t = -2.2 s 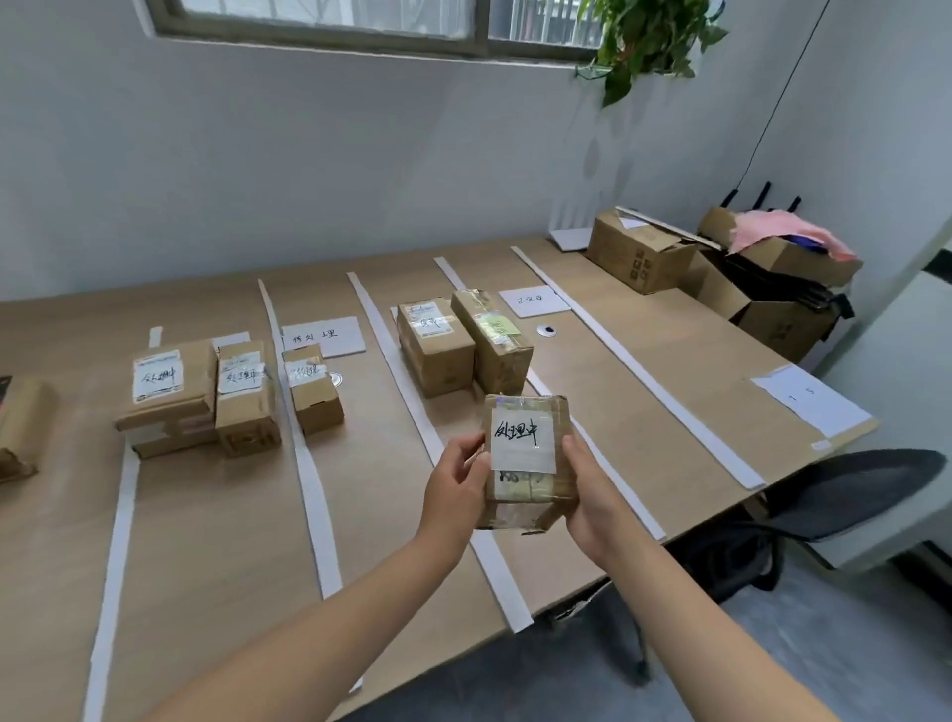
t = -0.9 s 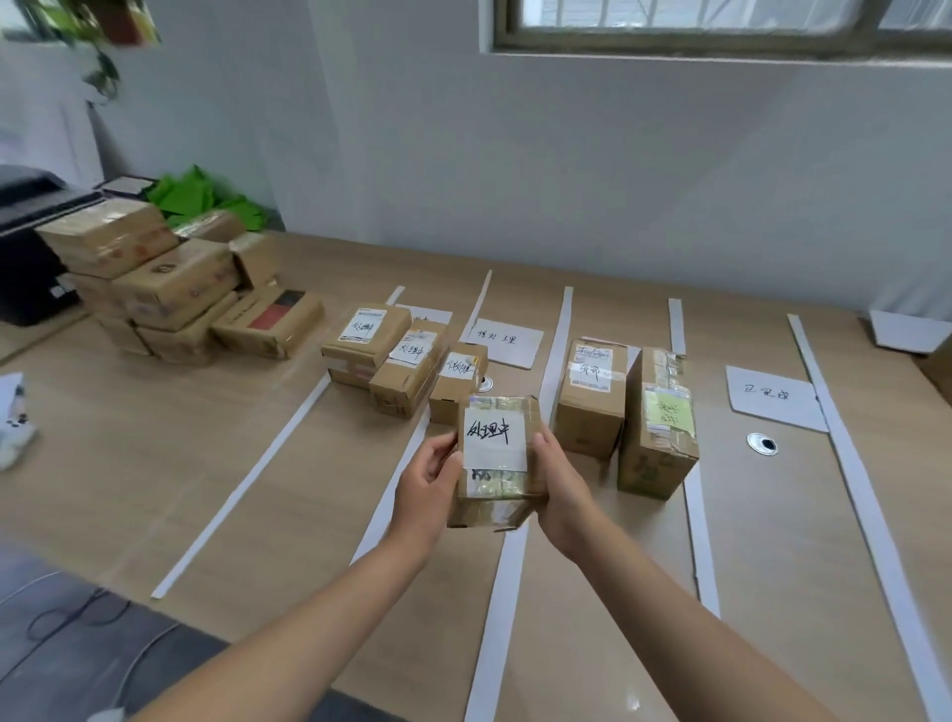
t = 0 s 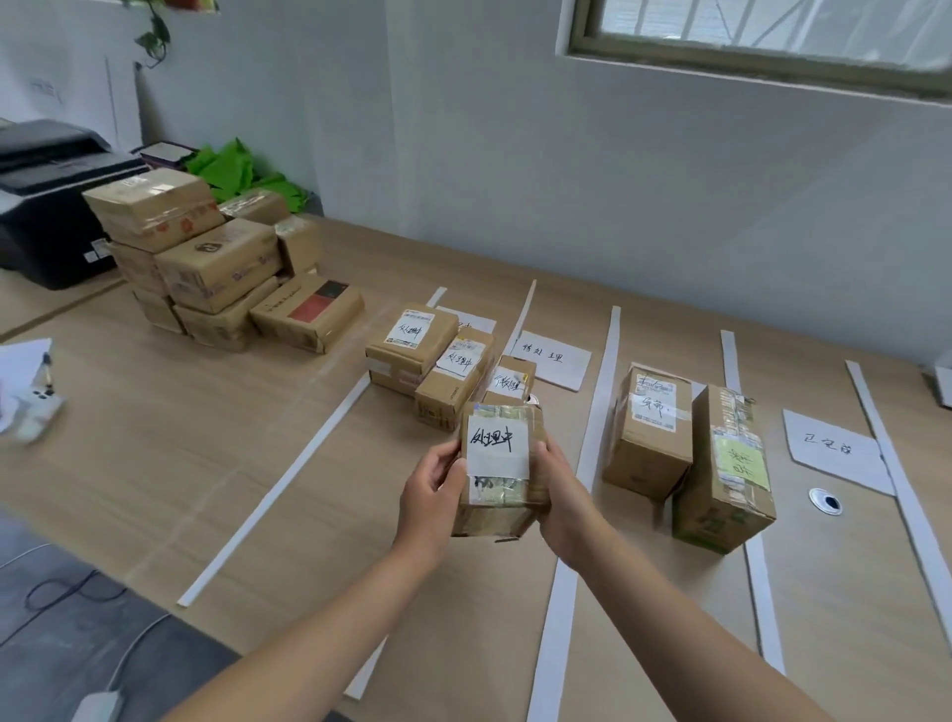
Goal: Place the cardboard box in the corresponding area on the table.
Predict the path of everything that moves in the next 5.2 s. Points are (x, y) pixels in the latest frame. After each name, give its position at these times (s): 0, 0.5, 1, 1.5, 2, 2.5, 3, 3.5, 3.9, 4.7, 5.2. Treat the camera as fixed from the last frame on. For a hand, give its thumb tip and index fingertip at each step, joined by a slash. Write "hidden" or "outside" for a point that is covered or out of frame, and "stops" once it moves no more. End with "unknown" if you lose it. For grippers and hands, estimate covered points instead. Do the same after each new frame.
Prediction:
small taped cardboard box with white note: (500, 469) (352, 460) (355, 417) (365, 393) (376, 381) stops
long cardboard box with yellow note: (219, 263) (219, 263) (219, 263) (219, 263) (219, 263) (219, 263) (219, 263) (219, 263) (219, 263) (219, 252) (249, 269)
left hand: (463, 463)/(465, 444) (311, 444)/(324, 432) (317, 398)/(329, 391) (330, 367)/(342, 366) (304, 339)/(305, 328) (180, 273)/(168, 212) outside outside outside (146, 242)/(149, 227) (189, 249)/(195, 251)
right hand: (529, 442)/(518, 422) (360, 447)/(388, 418) (372, 402)/(391, 385) (372, 377)/(394, 368) (377, 351)/(388, 355) (275, 267)/(334, 228) (131, 218)/(221, 156) outside (46, 245)/(98, 215) (221, 252)/(233, 268) (246, 260)/(251, 284)

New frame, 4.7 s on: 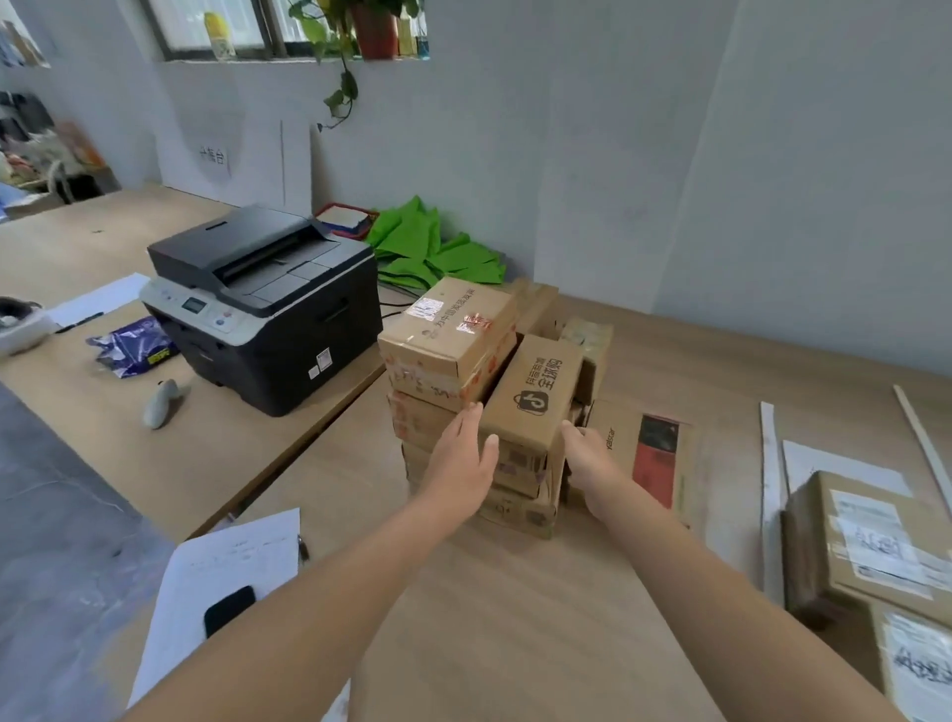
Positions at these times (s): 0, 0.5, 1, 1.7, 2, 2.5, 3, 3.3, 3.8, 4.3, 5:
long cardboard box with yellow note: (531, 405) (538, 407) (555, 417) (705, 544) (666, 564) (696, 573) (725, 598) (802, 630) outside outside outside
left hand: (493, 433)/(479, 398) (508, 413)/(494, 403) (517, 457)/(512, 430) (710, 580)/(667, 524) (661, 696)/(631, 579) (675, 637)/(655, 575) (656, 557)/(639, 514) (730, 553)/(705, 524) (814, 645)/(809, 615) outside outside
right hand: (566, 422)/(563, 434) (568, 415)/(557, 440) (590, 430)/(577, 461) (771, 541)/(738, 558) (813, 563)/(756, 574) (812, 593)/(780, 536) (812, 596)/(805, 584) (918, 615)/(875, 580) outside outside outside

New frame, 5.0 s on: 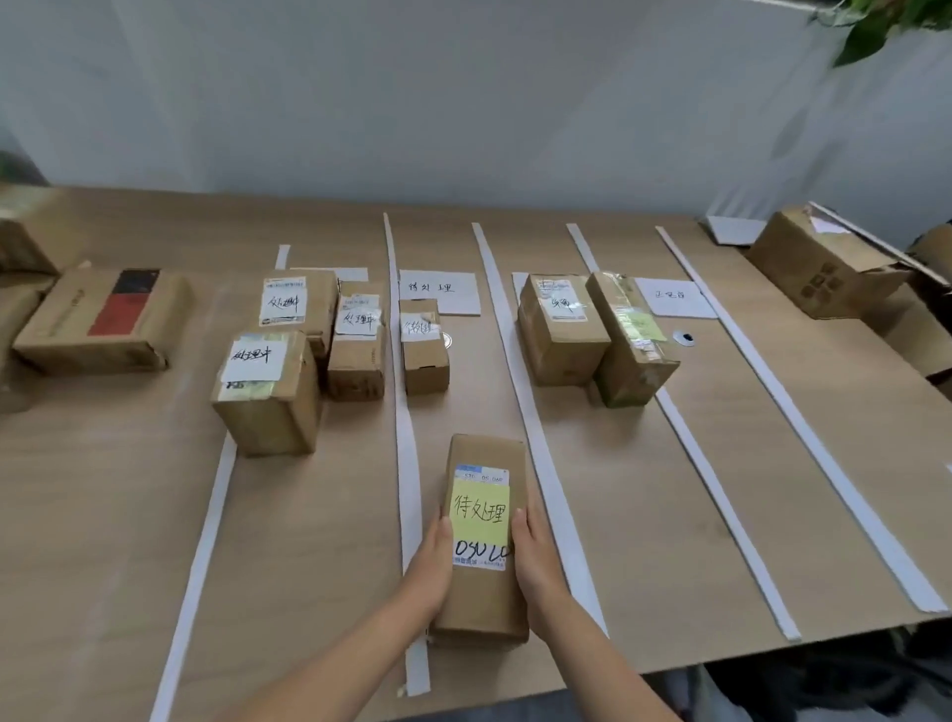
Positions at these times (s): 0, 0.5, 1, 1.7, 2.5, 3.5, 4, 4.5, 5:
long cardboard box with yellow note: (483, 536) (490, 420) (488, 364) (483, 322) (471, 338) stops
left hand: (450, 513)/(469, 516) (461, 411)/(458, 407) (455, 373)/(451, 367) (452, 341)/(451, 331) (293, 185)/(251, 111) outside outside outside outside
right hand: (516, 502)/(519, 484) (522, 403)/(518, 389) (517, 353)/(517, 342) (507, 323)/(504, 303) (347, 159)/(361, 91) outside outside outside outside

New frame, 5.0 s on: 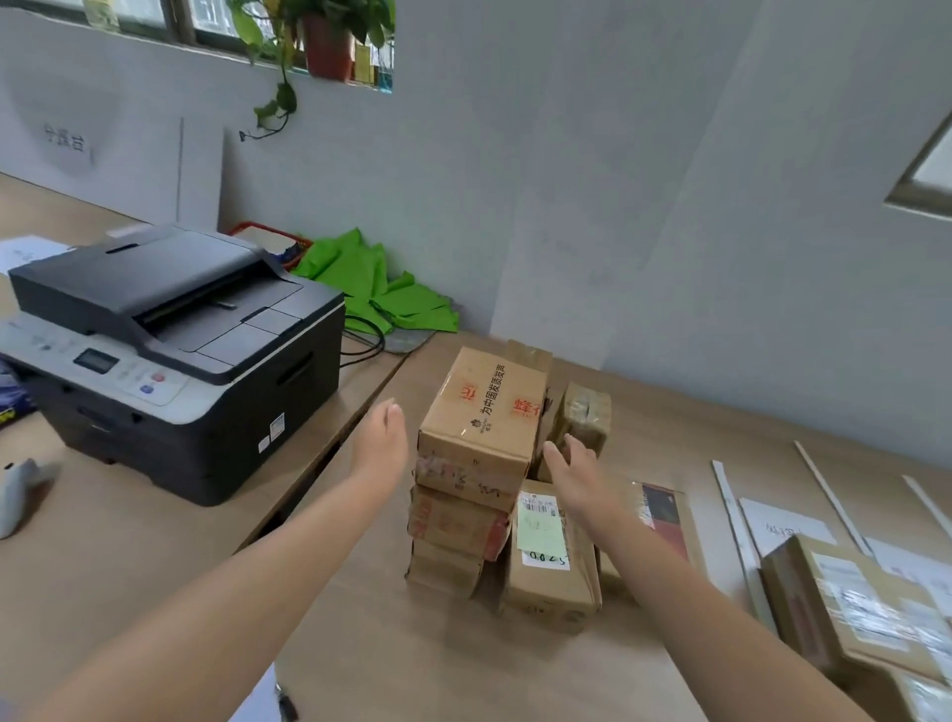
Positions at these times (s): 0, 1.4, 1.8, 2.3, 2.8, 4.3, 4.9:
wide cardboard box with green note and red-lettered tape: (482, 423) (670, 545) (837, 666) outside outside outside outside
left hand: (393, 406)/(392, 396) (595, 509)/(603, 511) (809, 627)/(732, 550) outside/(854, 649) outside outside outside
right hand: (549, 441)/(567, 432) (755, 533)/(716, 539) (913, 628)/(844, 619) outside/(892, 648) outside outside outside

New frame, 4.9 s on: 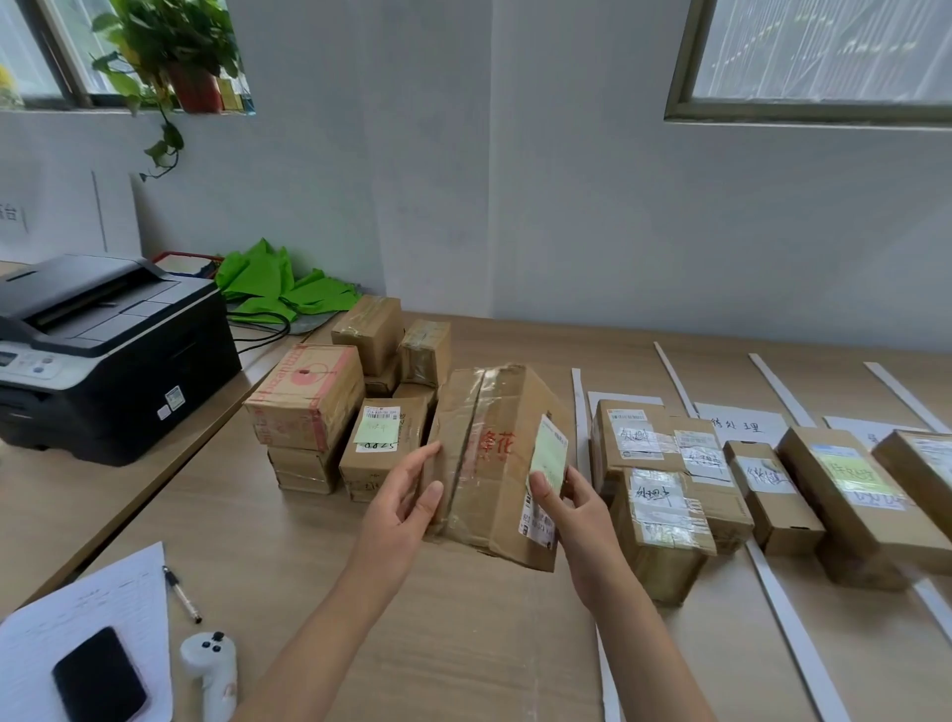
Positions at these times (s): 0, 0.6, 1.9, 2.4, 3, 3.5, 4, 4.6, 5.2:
wide cardboard box with green note and red-lettered tape: (497, 464) (493, 446) (485, 432) (524, 406) (493, 454) (644, 573) outside outside outside
left hand: (443, 486)/(442, 443) (449, 475)/(437, 436) (404, 419)/(419, 405) (447, 422)/(453, 433) (400, 454)/(442, 423) (539, 533)/(575, 498) outside outside (938, 673)/(906, 643)
right hand: (525, 476)/(535, 457) (565, 445)/(554, 418) (571, 374)/(545, 377) (600, 422)/(593, 383) (578, 483)/(571, 442) (767, 628)/(724, 554) outside outside outside

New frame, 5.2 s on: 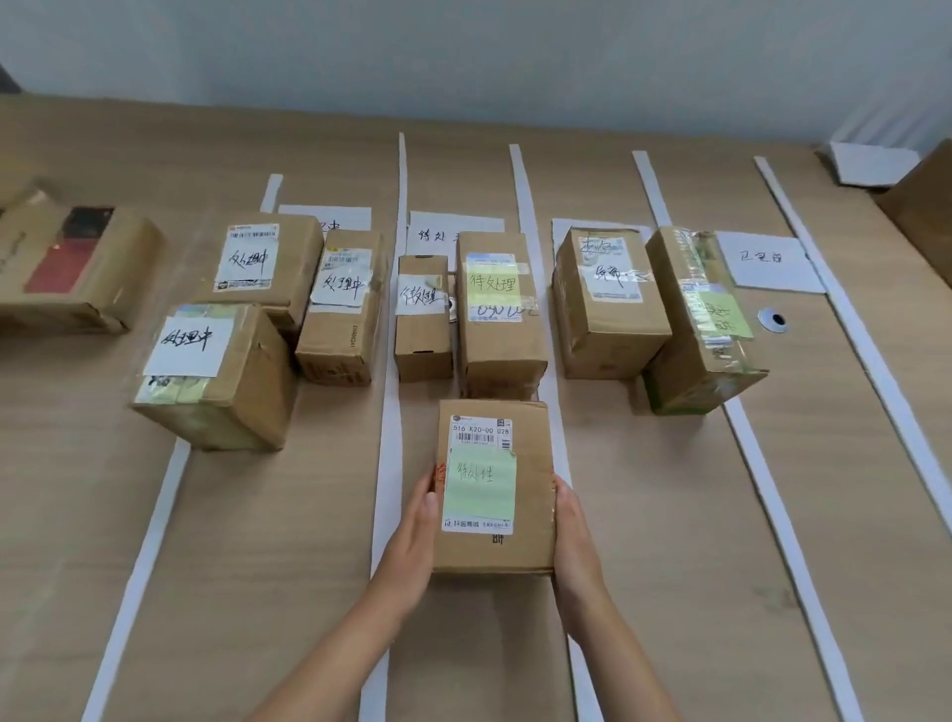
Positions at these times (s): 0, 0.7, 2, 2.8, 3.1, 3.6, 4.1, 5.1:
wide cardboard box with green note and red-lettered tape: (494, 485) (493, 446) stops
left hand: (435, 493)/(442, 464) (425, 440)/(443, 458) unknown
right hand: (553, 482)/(523, 480) (584, 426)/(574, 400) outside outside outside outside outside outside

